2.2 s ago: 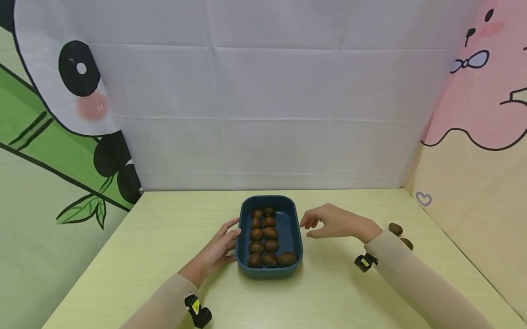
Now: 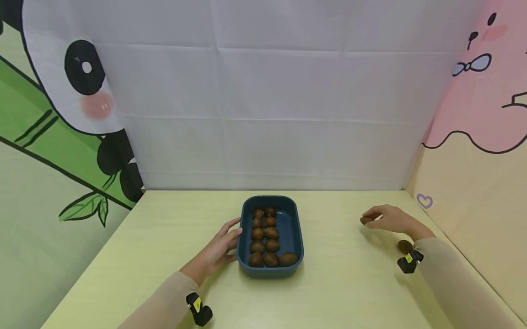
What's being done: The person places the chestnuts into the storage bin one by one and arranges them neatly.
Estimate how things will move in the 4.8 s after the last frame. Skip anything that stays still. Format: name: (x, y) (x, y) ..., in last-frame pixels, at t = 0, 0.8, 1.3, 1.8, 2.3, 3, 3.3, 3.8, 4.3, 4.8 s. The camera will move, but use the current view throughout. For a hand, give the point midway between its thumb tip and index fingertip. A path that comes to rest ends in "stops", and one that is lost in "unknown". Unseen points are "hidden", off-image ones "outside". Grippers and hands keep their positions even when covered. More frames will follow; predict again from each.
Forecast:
brown chestnut: (366, 220) (305, 219) (285, 233) (286, 243) stops
brown chestnut: (404, 246) (404, 246) (404, 246) (404, 246) (404, 246) (404, 246) (404, 246) (404, 246) (403, 245) (390, 240)
right hand: (355, 221) (296, 221) (277, 234) (278, 242) (278, 240) (295, 228) (327, 226) (382, 233) (391, 244) (379, 238)

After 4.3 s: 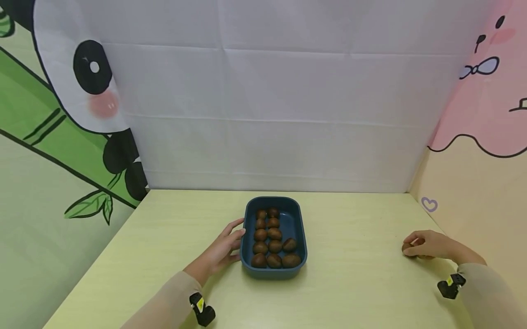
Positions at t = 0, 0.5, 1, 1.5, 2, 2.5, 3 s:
brown chestnut: (408, 249) (395, 243) (360, 228) (315, 220) (290, 222) (286, 230) (286, 233)
right hand: (396, 247) (383, 241) (348, 229) (307, 222) (281, 224) (278, 232) (276, 231)

